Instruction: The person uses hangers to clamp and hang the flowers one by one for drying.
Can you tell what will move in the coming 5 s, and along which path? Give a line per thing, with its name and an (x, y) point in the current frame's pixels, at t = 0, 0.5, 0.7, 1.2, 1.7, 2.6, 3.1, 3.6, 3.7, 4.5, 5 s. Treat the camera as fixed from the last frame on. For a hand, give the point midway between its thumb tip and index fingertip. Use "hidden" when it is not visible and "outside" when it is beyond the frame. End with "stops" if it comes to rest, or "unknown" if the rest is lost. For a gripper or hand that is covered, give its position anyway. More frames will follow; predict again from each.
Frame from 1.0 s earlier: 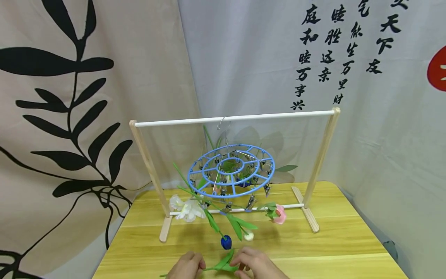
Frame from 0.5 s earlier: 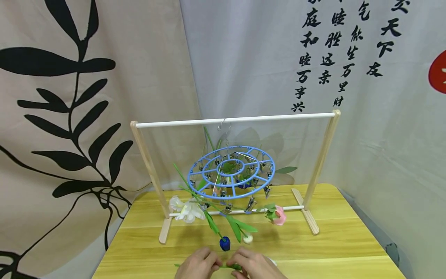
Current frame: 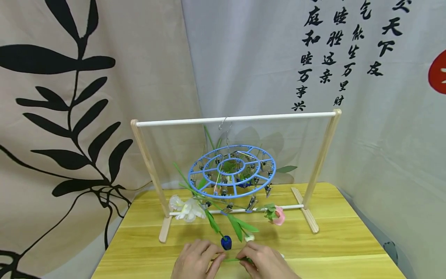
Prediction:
pale blue flower with green stem and leaves: (238, 260) (241, 248) (243, 247) (244, 238) (244, 240) (245, 243) (245, 241) (249, 228) (248, 226) stops
round blue clip hanger: (232, 169) (232, 169) (232, 169) (232, 169) (232, 169) (233, 169) (229, 171) (228, 172) (228, 172) (227, 174) (226, 176)
left hand: (223, 253) (219, 245) (232, 247) (243, 238) (236, 239) (238, 241) (239, 239) (241, 227) (241, 226) (242, 224) (243, 223)
right hand: (236, 262) (247, 250) (248, 246) (246, 239) (273, 188) (266, 180) (262, 188) (261, 198) (260, 199) (259, 206) (256, 211)

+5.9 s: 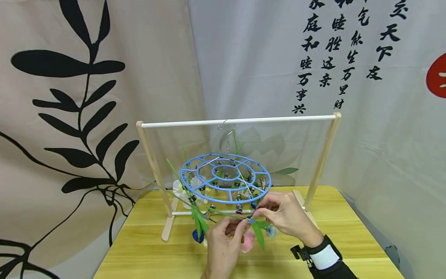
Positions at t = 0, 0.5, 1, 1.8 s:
pale blue flower with green stem and leaves: (249, 219) (249, 216) (248, 214) (259, 207)
right hand: (253, 214) (252, 214) (252, 210) (261, 196)

